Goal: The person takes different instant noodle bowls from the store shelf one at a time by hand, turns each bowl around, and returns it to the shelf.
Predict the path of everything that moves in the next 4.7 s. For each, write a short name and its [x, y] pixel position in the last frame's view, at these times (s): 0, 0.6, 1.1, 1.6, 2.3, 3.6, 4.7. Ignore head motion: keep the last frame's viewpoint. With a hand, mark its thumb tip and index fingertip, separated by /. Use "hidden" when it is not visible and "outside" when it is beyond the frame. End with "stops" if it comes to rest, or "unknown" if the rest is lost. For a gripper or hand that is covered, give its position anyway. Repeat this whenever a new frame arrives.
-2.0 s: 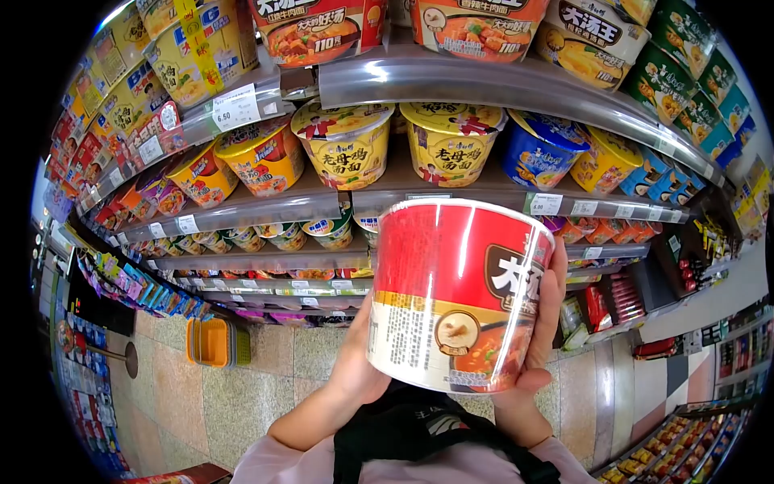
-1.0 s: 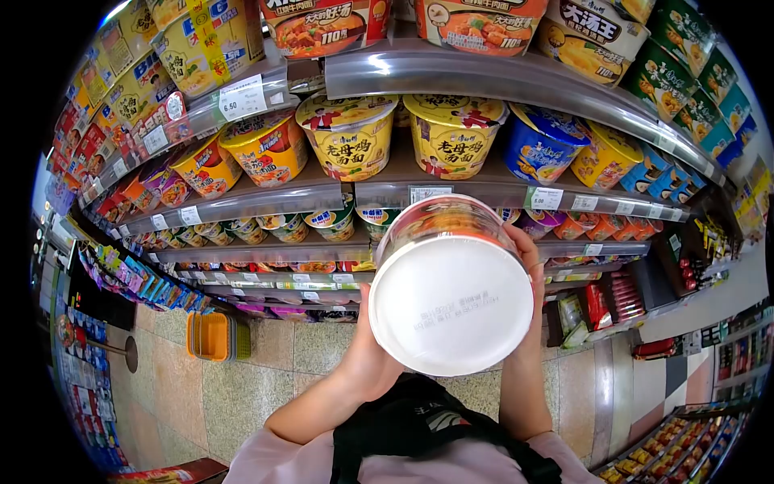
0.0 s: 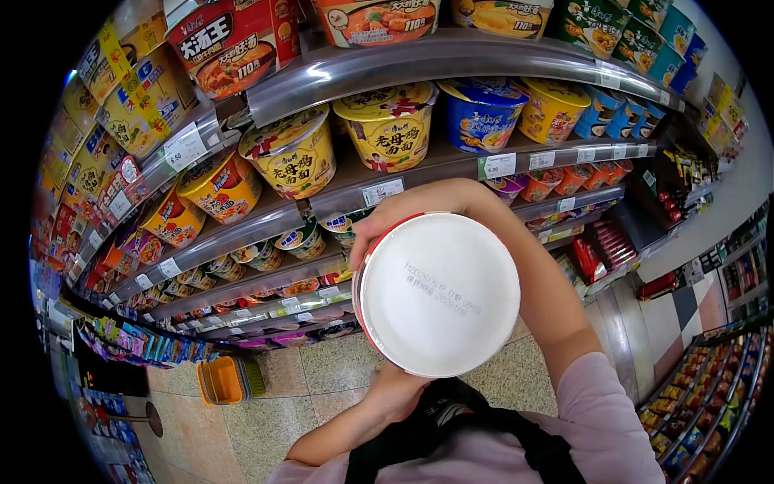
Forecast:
red instant noodle bowl: [437, 294] [422, 306] [400, 307] [194, 131] hidden hidden hidden
orange instant noodle bowl: hidden hidden outside outside outside hidden [408, 271]
left hand: [443, 357]/[442, 335] [441, 353]/[449, 338] [342, 341]/[406, 301] [146, 299]/[146, 172] unknown
right hand: [347, 228]/[359, 262] [316, 290]/[335, 308] [292, 260]/[289, 263] [357, 405]/[298, 61] outside unknown

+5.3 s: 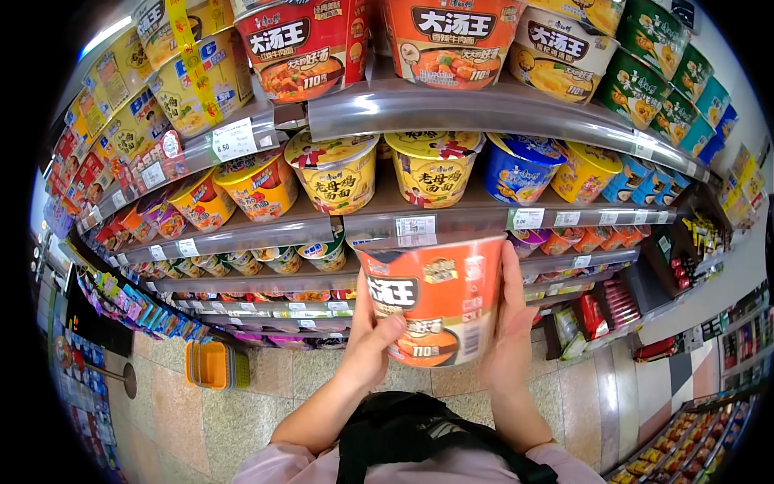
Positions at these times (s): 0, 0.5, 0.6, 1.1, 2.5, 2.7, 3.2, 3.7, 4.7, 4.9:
orange instant noodle bowl: [432, 300] [442, 298] [436, 299] [432, 309] [429, 307] [425, 291] [437, 292] [437, 309] [446, 320] [461, 317]
left hand: [396, 318]/[379, 263] [366, 285]/[396, 269] [365, 290]/[396, 273] [355, 291]/[396, 280] [352, 297]/[400, 284] [349, 289]/[406, 278] [369, 289]/[431, 292] [379, 270]/[388, 248] [412, 272]/[430, 263] [438, 357]/[420, 268]
right hand: [530, 302]/[507, 245] [495, 293]/[504, 248] [484, 298]/[506, 248] [506, 283]/[485, 257] [513, 282]/[494, 249] [505, 286]/[497, 251] [502, 275]/[485, 260] [476, 315]/[454, 298] [479, 330]/[448, 319] [492, 328]/[473, 308]

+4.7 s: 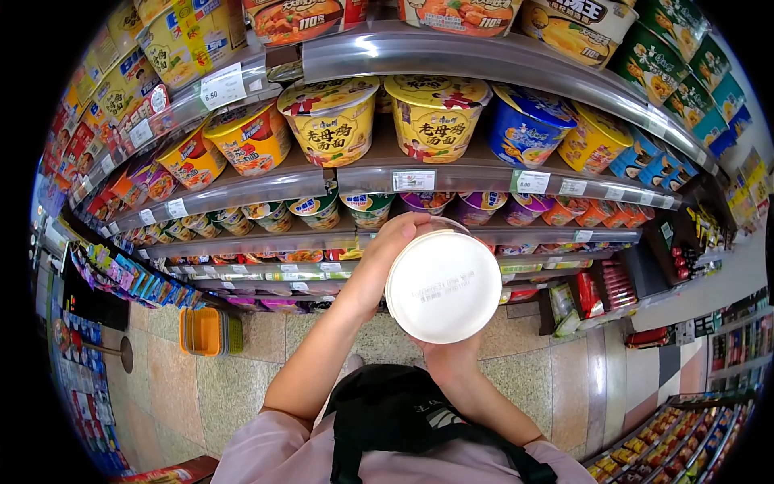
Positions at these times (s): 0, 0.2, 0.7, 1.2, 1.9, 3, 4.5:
orange instant noodle bowl: [443, 282] [461, 277] [492, 281] hidden outside outside hidden
left hand: [408, 224]/[427, 218] [433, 319]/[416, 218] [414, 376]/[459, 267] unknown
right hand: [477, 295]/[444, 281] [491, 293]/[472, 269] [596, 261]/[566, 202] unknown

